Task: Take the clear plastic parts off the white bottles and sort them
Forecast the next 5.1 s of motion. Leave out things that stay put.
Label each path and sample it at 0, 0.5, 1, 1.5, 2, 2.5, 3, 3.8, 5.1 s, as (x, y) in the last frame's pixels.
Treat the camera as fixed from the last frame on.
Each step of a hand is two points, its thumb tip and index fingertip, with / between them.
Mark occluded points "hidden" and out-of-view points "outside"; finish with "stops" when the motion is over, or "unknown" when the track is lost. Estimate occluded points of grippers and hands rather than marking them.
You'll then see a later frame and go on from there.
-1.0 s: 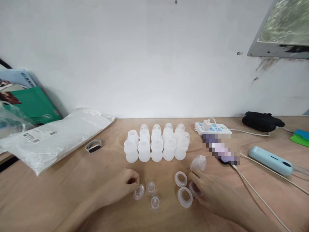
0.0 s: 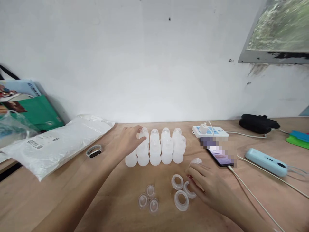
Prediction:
white plastic bottle: (144, 137) (167, 178) (168, 207) (147, 200) (141, 181) (160, 207) (157, 209) (156, 201) (142, 170)
clear dome cap: (144, 131) (182, 179) (198, 199) (238, 149) (202, 169) stops
clear screw ring: hidden (176, 181) (185, 202) (162, 190) (150, 170) (172, 206) (171, 208) (168, 201) (177, 188)
clear silicone nipple: hidden hidden (194, 199) (171, 184) (155, 163) (180, 206) (179, 204) (177, 200) (185, 188)
left hand: (144, 135)/(143, 131) (179, 187)/(182, 165) (163, 212)/(165, 211) (156, 228)/(160, 207) (154, 190)/(152, 177) (149, 202)/(161, 189) (150, 203)/(160, 189) (147, 194)/(157, 184) unknown
right hand: (191, 176)/(190, 184) (186, 189)/(182, 177) (193, 200)/(188, 188) (230, 145)/(226, 147) (208, 161)/(202, 155) (169, 217)/(168, 206) (173, 213)/(164, 201) (170, 210)/(167, 191) (178, 194)/(173, 181)

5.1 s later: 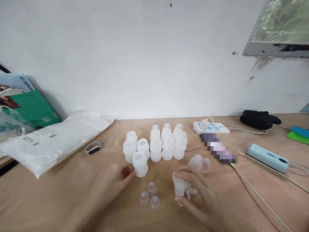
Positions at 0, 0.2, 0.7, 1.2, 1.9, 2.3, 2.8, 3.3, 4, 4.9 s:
white plastic bottle: (142, 167) (140, 164) (143, 152) stops
white plastic bottle: (156, 151) (156, 151) (156, 151) (156, 151) (156, 151) (156, 151) (156, 151) (156, 151) (156, 151) (152, 183)
white plastic bottle: (143, 147) (143, 147) (143, 137) stops
clear dome cap: (156, 140) (156, 140) (156, 140) (156, 140) (156, 140) (156, 140) (156, 140) (156, 140) (156, 140) (177, 165)
clear screw ring: (179, 185) (178, 185) (177, 186) (174, 189) (166, 210) (172, 219) (188, 176) (184, 182) (181, 180) (181, 181)
clear silicone nipple: (187, 185) (187, 185) (186, 186) (182, 188) (175, 206) (181, 222) (158, 188) (143, 181) stops
right hand: (179, 192)/(175, 179) (179, 192)/(175, 179) (179, 192)/(174, 178) (177, 194)/(175, 183) (175, 221)/(170, 214) outside/(168, 218) (188, 183)/(184, 165) (188, 187)/(179, 181) (179, 173)/(170, 167) (175, 169)/(174, 161)

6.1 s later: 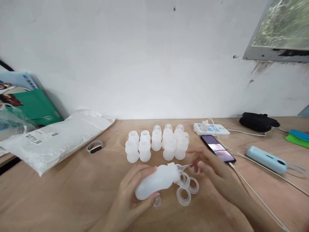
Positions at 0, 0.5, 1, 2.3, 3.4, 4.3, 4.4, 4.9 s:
white plastic bottle: (154, 182) (155, 187) (152, 180) (159, 157) (160, 155) (158, 153) stops
clear screw ring: (173, 172) (176, 181) (172, 174) (182, 169) (182, 170) (175, 175) (170, 180) (166, 180)
clear silicone nipple: (181, 169) (185, 181) (179, 173) (192, 170) (193, 169) (183, 176) (179, 180) (172, 180)
left hand: (154, 189)/(156, 171) (156, 194)/(157, 178) (154, 187)/(154, 175) (160, 161)/(160, 156) (154, 163)/(162, 166) (166, 182)/(170, 168) (170, 191)/(170, 167) (171, 189)/(170, 173)
right hand: (197, 159)/(190, 155) (175, 186)/(171, 179) (175, 187)/(172, 159) (183, 174)/(183, 163) (184, 174)/(183, 164) (175, 182)/(172, 168) (172, 186)/(172, 173) (172, 186)/(169, 182)

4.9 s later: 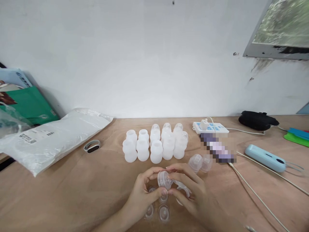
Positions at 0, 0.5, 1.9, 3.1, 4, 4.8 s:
clear screw ring: (164, 180) (167, 177) (164, 185) (186, 165) hidden (183, 172)
clear silicone nipple: (170, 180) (174, 177) (172, 185) (149, 178) stops
left hand: (169, 190)/(168, 174) (163, 176)/(165, 175) (174, 183)/(171, 191) (146, 174)/(143, 179) (146, 167)/(153, 166) (145, 169)/(155, 166)
right hand: (170, 187)/(167, 182) (175, 180)/(172, 183) (171, 195)/(165, 177) (193, 168)/(182, 162) (185, 172)/(177, 176) (170, 143)/(165, 148)

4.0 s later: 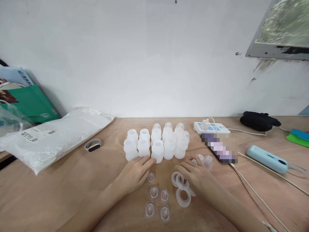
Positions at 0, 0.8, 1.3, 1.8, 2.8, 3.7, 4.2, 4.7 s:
white plastic bottle: (156, 135) (156, 135) (155, 132) (153, 166) (152, 178) (152, 173) (155, 180) (152, 176)
clear dome cap: (156, 128) (156, 128) (159, 121) (181, 165) (183, 175) (213, 153) (209, 162) (209, 162)
clear screw ring with nipple: hidden hidden hidden (173, 165) (172, 175) (171, 169) (175, 179) (173, 174)
left hand: (147, 166)/(155, 165) (147, 169)/(157, 166) (148, 167)/(153, 167) (149, 184)/(139, 160) (156, 192)/(154, 170) (154, 185)/(151, 165) (159, 191)/(155, 169) (155, 190)/(152, 170)
right hand: (186, 171)/(178, 176) (171, 142)/(167, 147) (158, 122)/(159, 120) (179, 161)/(175, 161) (179, 172)/(178, 175) (208, 148)/(211, 152) (174, 177)/(172, 171) (172, 185)/(167, 169)

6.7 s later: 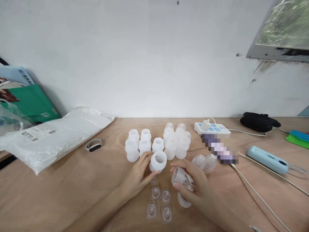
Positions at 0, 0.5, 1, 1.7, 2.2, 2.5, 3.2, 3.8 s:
white plastic bottle: (158, 144) (158, 145) (158, 140) (157, 135) stops
white plastic bottle: (157, 162) (161, 161) (159, 156) (158, 149) stops
clear screw ring with nipple: (180, 177) (174, 178) (172, 180) (174, 178) (180, 173) (181, 173) (170, 184) (168, 173)
clear silicone nipple: (153, 179) (153, 179) (153, 179) (150, 180) (148, 181) (144, 196) (145, 200) (145, 200)
left hand: (156, 170)/(159, 158) (157, 169)/(159, 160) (155, 168)/(156, 159) (157, 171)/(163, 161) (145, 185)/(150, 186) (143, 203)/(149, 194) (160, 176)/(153, 173) (161, 172)/(162, 165)
right hand: (175, 180)/(172, 169) (170, 183)/(165, 170) (165, 186)/(160, 171) (167, 183)/(163, 167) (176, 174)/(172, 164) (177, 174)/(173, 163) (177, 173)/(170, 174) (179, 171)/(175, 176)

